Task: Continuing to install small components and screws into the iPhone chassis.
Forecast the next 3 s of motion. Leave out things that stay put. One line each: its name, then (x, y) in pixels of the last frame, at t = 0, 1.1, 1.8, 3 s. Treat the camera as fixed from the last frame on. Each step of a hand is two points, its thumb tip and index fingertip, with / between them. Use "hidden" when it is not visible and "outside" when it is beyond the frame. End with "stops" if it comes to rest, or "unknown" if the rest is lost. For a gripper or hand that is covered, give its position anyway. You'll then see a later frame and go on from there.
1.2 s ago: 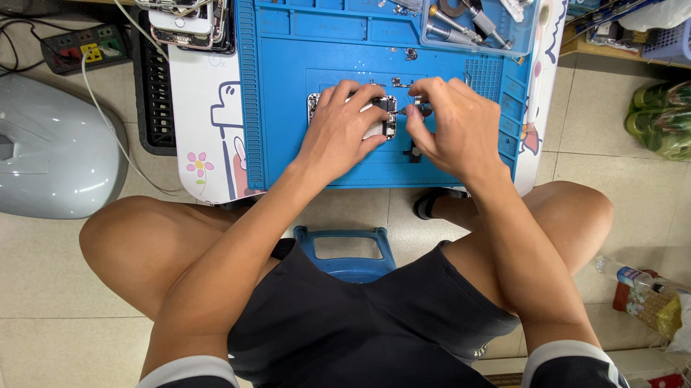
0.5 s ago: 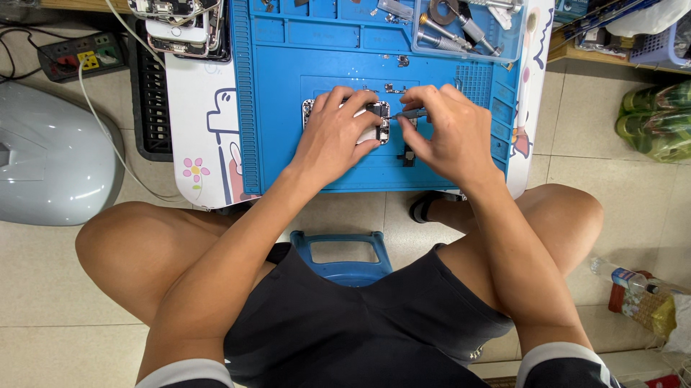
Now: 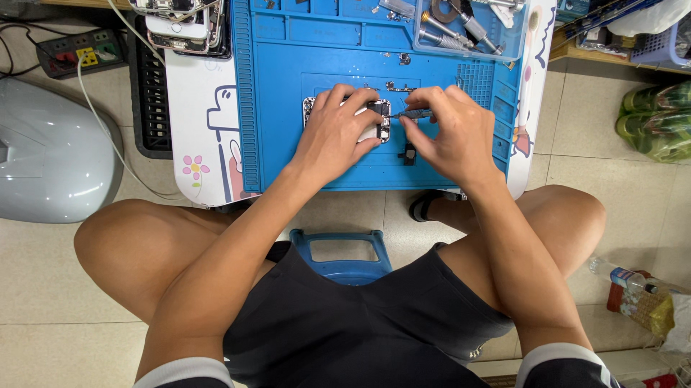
small blue-gray precision screwdriver: (416, 113) (421, 117) (419, 117) (443, 108)
right hand: (405, 115)/(410, 100) (410, 115)/(416, 107) (407, 116)/(414, 107) (433, 101)/(440, 102)

